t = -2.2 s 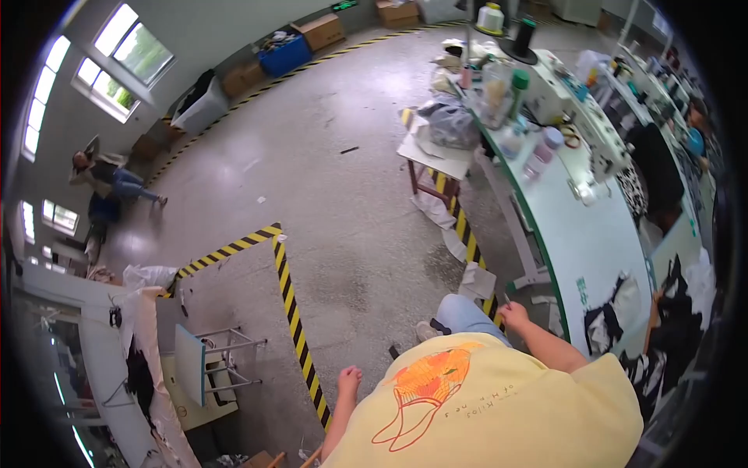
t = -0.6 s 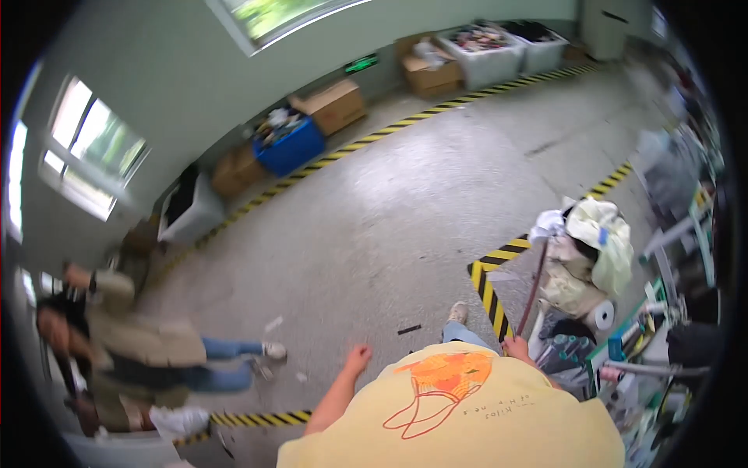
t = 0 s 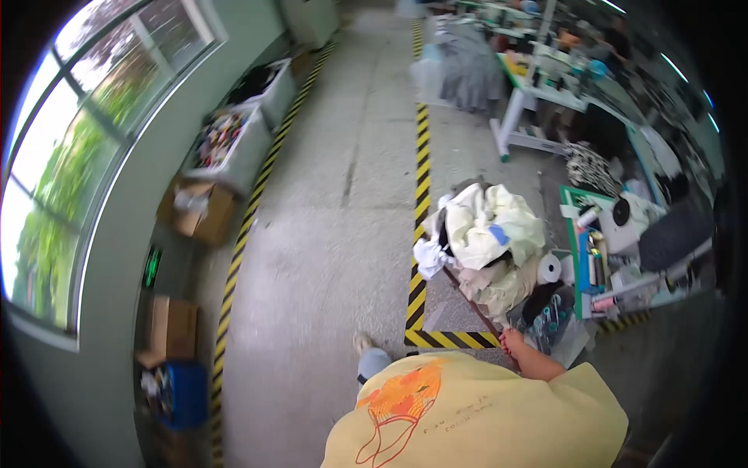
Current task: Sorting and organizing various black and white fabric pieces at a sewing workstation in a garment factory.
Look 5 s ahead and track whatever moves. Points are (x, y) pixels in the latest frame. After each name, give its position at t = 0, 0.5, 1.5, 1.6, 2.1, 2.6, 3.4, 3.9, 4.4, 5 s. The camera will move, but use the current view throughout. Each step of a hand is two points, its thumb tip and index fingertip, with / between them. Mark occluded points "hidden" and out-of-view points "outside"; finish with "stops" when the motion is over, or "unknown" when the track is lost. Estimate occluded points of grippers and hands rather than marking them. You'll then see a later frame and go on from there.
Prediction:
pink-handled thread snips: hidden hidden (367, 325) (373, 317) (389, 334) hidden hidden hidden (526, 167) (596, 190)
left hand: (372, 432)/(371, 429) (329, 273)/(333, 271) (370, 187)/(373, 188) (368, 186)/(371, 187) (359, 189)/(362, 190) (300, 190)/(302, 191) (368, 119)/(368, 120) (450, 122)/(450, 123) (526, 134)/(524, 135) (558, 159)/(556, 161)
right hand: (504, 327)/(500, 337) (433, 372)/(431, 377) (361, 314)/(356, 317) (369, 306)/(365, 310) (381, 324)/(377, 329) (387, 278)/(383, 285) (428, 165)/(425, 177) (478, 152)/(469, 159) (528, 159)/(517, 161) (595, 183)/(590, 189)

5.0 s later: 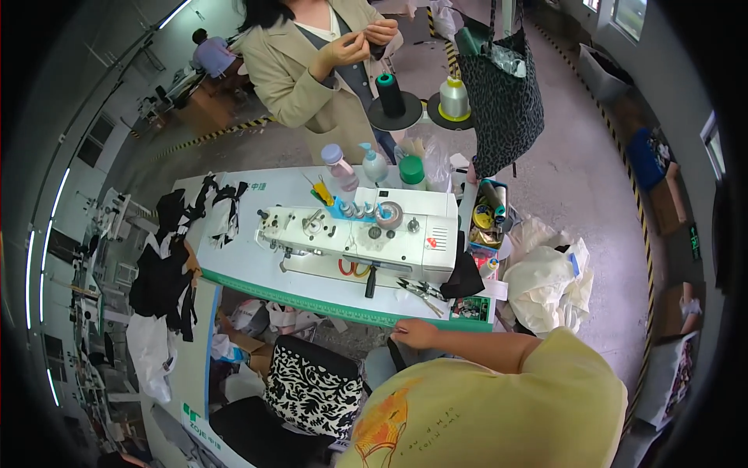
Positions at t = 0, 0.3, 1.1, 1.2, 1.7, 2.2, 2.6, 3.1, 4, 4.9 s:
pink-handled thread snips: (392, 328) (387, 308) (322, 283) (320, 284) (322, 273) (326, 270) (322, 272) (311, 256) (326, 253) (315, 263)
stack of white and black fabric pieces: (224, 216) (224, 216) (224, 216) (224, 216) (224, 216) (224, 216) (224, 216) (224, 216) (224, 216) (242, 221)
left hand: (371, 411)/(370, 410) (333, 389)/(334, 390) (271, 290)/(271, 275) (271, 290)/(270, 277) (270, 288)/(271, 278) (275, 289)/(271, 276) (276, 291)/(273, 279) (273, 294)/(272, 282) (273, 291)/(273, 282) (236, 221)/(220, 214)
right hand: (391, 337)/(397, 334) (387, 319)/(392, 318) (333, 291)/(333, 284) (331, 292)/(331, 285) (337, 278)/(337, 271) (339, 272)/(340, 263) (336, 277)/(335, 267) (328, 269)/(324, 260) (335, 268)/(334, 255) (276, 271)/(272, 263)

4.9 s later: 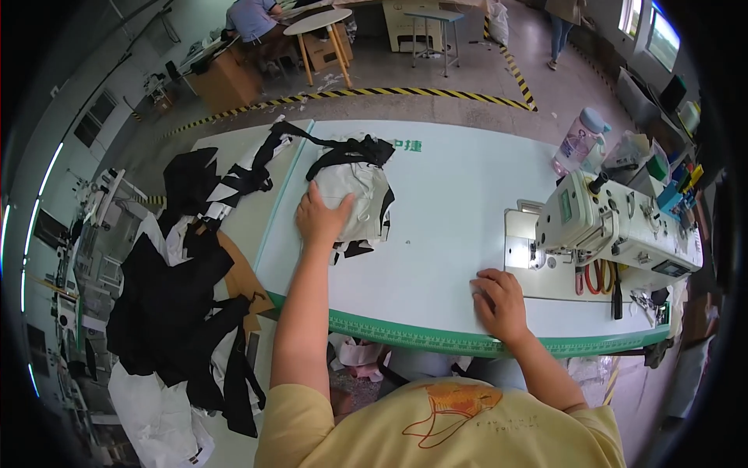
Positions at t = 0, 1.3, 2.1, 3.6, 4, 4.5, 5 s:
stack of white and black fabric pieces: (352, 200) (389, 312) (362, 282) (375, 264) (375, 266) (412, 262) (432, 267)
long black fabric tie strip: (353, 152) (421, 245) (471, 180) (484, 253) (511, 296) (649, 376) (685, 370)
left hand: (351, 199)/(310, 182) (357, 329)/(351, 269) (339, 275)/(331, 248) (347, 253)/(337, 232) (347, 251)/(335, 234) (416, 267)/(418, 242) (394, 264)/(395, 261)
right hand: (482, 296)/(480, 283) (472, 169)/(478, 177) (550, 88)/(536, 88) (490, 269)/(501, 244) (533, 314)/(526, 298) (693, 355)/(693, 337) unknown

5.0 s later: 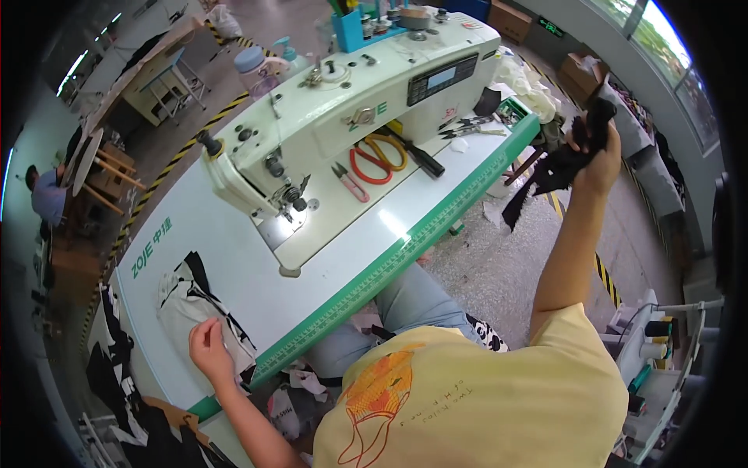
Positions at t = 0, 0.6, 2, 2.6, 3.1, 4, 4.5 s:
stack of white and black fabric pieces: (205, 318) (205, 318) (203, 324) (206, 323) (195, 328) (195, 333) (195, 335)
long black fabric tie strip: (567, 161) (550, 139) hidden hidden hidden hidden hidden
left hand: (217, 325)/(215, 322) (272, 352)/(264, 340) (255, 342)/(204, 335) (256, 333)/(209, 328) (240, 356)/(207, 330) (175, 393)/(174, 388) (171, 362)/(162, 365)
right hand: (608, 119)/(597, 116) (591, 115)/(585, 106) (277, 269)/(272, 269) (281, 263)/(271, 258) (281, 280)/(274, 279) (279, 280)/(273, 279) unknown

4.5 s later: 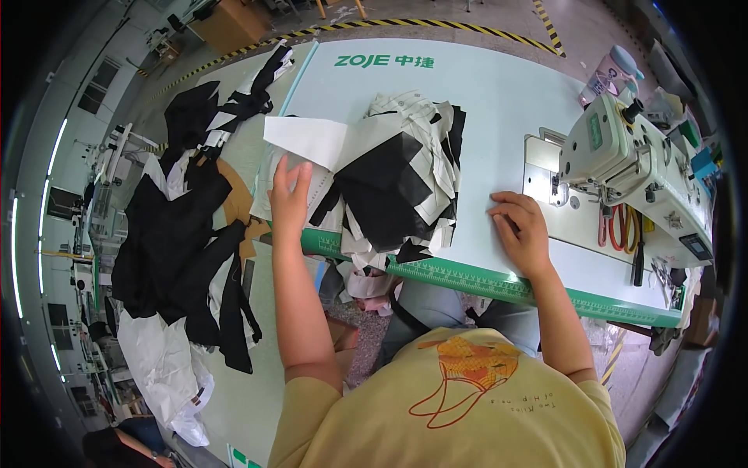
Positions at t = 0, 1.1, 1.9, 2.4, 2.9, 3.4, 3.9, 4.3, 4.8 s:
stack of white and black fabric pieces: (392, 178) (376, 189) stops
sheer black fabric piece: (382, 191) (381, 195) (388, 181) (385, 178) (384, 181) (392, 208) (390, 147) (397, 145) (426, 147)
sheer black fabric piece: hidden hidden hidden hidden hidden hidden (392, 158) (399, 159) (431, 161)
left hand: (308, 166)/(285, 157) (315, 158)/(317, 146) (318, 157)/(319, 145) (318, 155)/(321, 145) (317, 155)/(321, 143) (317, 155)/(320, 144) (318, 157)/(320, 142) (299, 156)/(279, 147) (382, 165)/(392, 163)

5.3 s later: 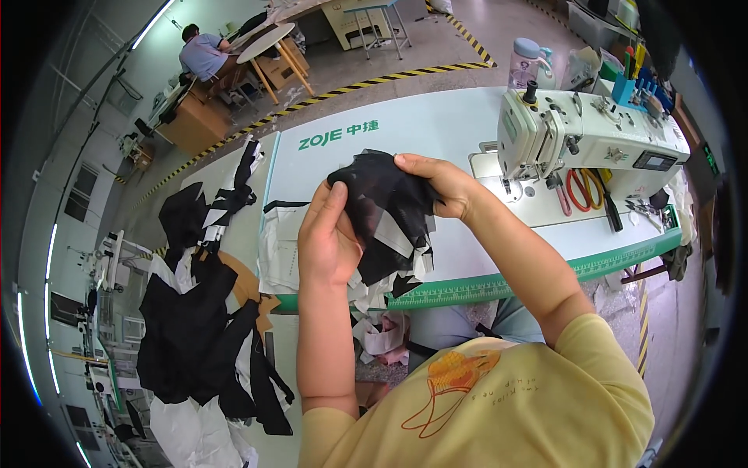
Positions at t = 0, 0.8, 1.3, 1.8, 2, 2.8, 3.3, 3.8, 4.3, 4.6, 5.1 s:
sheer black fabric piece: (383, 199) (409, 200) (382, 198) (374, 194) (383, 184) (479, 246) (465, 259) (482, 121) (486, 241) (486, 242) (487, 252)
sheer black fabric piece: (390, 211) (412, 212) (388, 211) (381, 203) (390, 194) (495, 225) (487, 220) (482, 245) (489, 244) (490, 245) (490, 255)
left hand: (338, 184)/(355, 177) (376, 230)/(383, 225) (328, 144)/(350, 123) (318, 115)/(321, 94) (330, 120)/(329, 111) (481, 237)/(474, 214) (455, 249)/(472, 237) (463, 103)/(468, 94) (493, 291)/(505, 276) (496, 292)/(506, 276) (468, 223)/(467, 215)
right hand: (399, 157)/(387, 163) (422, 149)/(408, 153) (417, 157)/(374, 182) (462, 169)/(378, 204) (450, 187)/(392, 206) (510, 253)/(483, 261) (499, 257)/(483, 273) (490, 290)/(482, 304) (497, 294)/(490, 315) (496, 300)/(486, 314) (499, 299)/(483, 306)

